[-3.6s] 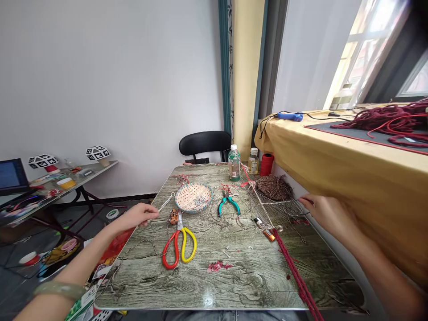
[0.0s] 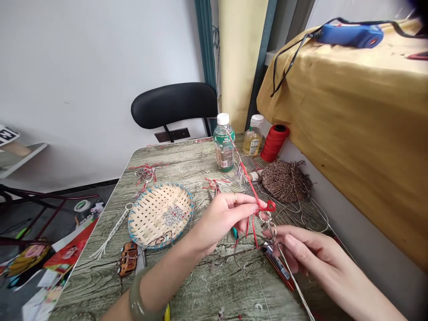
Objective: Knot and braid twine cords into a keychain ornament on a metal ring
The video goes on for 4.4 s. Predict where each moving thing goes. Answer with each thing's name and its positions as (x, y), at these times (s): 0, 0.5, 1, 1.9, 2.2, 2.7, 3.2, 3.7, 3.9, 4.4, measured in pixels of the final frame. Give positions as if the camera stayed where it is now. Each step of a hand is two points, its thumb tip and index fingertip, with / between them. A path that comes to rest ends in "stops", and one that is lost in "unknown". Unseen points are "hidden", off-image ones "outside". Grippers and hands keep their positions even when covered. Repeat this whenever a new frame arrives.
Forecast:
left hand: (260, 206)/(271, 206) (273, 218)/(270, 216) (268, 217)/(266, 217) (266, 218)/(262, 217) (268, 217)/(263, 216) (257, 212)/(259, 206) (263, 261)/(274, 258) (263, 234)/(261, 223) (245, 231)/(247, 247) (264, 230)/(269, 235)
right hand: (281, 236)/(270, 242) (287, 219)/(294, 232) (323, 208)/(328, 210) (307, 199)/(313, 203) unknown

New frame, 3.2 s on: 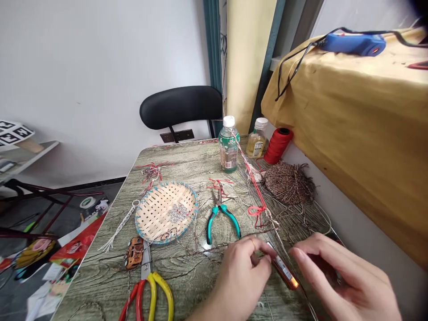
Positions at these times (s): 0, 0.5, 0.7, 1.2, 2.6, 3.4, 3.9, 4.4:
twine cords knotted on a metal ring: (275, 229) (277, 225) (277, 225) (272, 225) (274, 221) (278, 223) (266, 228) (300, 274)
left hand: (265, 257)/(276, 256) (266, 231)/(264, 221) (248, 227)/(250, 243) (267, 227)/(272, 232) (258, 220)/(257, 218) (157, 255)/(156, 265) outside outside
right hand: (296, 258)/(299, 267) (279, 237)/(288, 248) (281, 233)/(283, 221) (275, 223)/(277, 236) (273, 209)/(282, 219) (366, 227)/(344, 214) unknown

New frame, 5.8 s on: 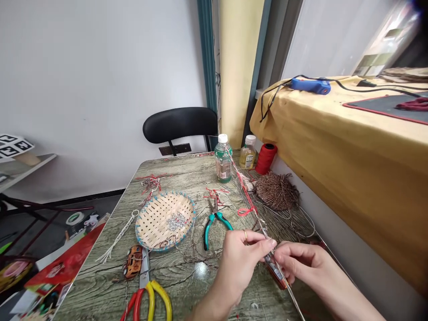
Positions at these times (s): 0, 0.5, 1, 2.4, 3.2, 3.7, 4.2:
twine cords knotted on a metal ring: (266, 236) (263, 235) (264, 239) (257, 225) (258, 231) (260, 235) (263, 237)
left hand: (277, 241)/(279, 249) (269, 243)/(267, 246) (271, 245)/(269, 249) (262, 228)/(264, 231) (256, 230)/(257, 234) (260, 240)/(257, 235) (265, 245)/(264, 248)
right hand: (273, 255)/(280, 275) (273, 254)/(282, 267) (271, 254)/(276, 268) (256, 213)/(258, 228) (264, 240)/(268, 253) (263, 245)/(270, 237) (265, 248)/(278, 243)

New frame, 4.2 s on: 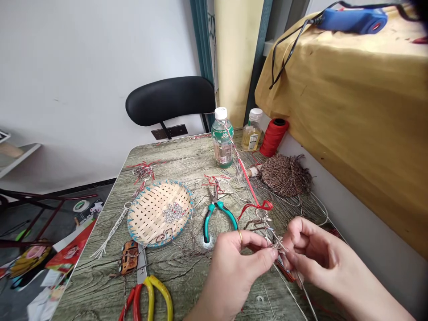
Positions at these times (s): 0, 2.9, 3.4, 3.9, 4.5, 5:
twine cords knotted on a metal ring: (275, 241) (288, 252) (282, 234) (281, 240) (281, 248) (294, 273)
left hand: (278, 252)/(277, 254) (300, 273)/(303, 277) (312, 273)/(313, 266) unknown
right hand: (278, 256)/(295, 249) (311, 257)/(307, 254) unknown

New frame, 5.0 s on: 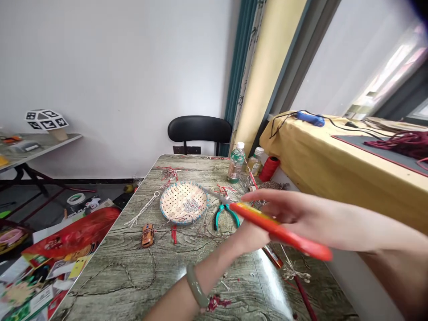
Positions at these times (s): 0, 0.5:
twine cords knotted on a metal ring: (276, 227) (283, 237)
scissors with red and yellow handles: (261, 221) (361, 260)
right hand: (266, 225)/(243, 199) (337, 254)/(339, 240)

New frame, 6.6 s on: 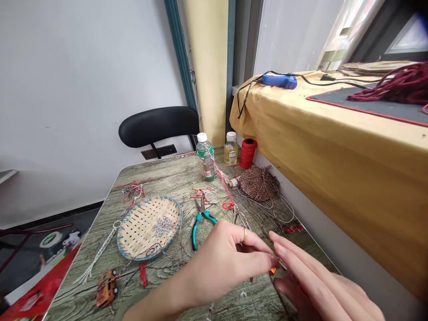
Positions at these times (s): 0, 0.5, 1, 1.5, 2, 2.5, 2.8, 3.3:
twine cords knotted on a metal ring: (271, 259) (280, 260) (284, 259) (284, 261) (279, 261) (280, 263) (291, 266) (283, 259)
left hand: (277, 262)/(282, 274) (280, 264)/(280, 267) (286, 261)/(283, 265) (284, 265)/(282, 268) (286, 275)/(290, 257) (295, 278)/(291, 254) (285, 267)/(301, 276) (281, 263)/(289, 272)

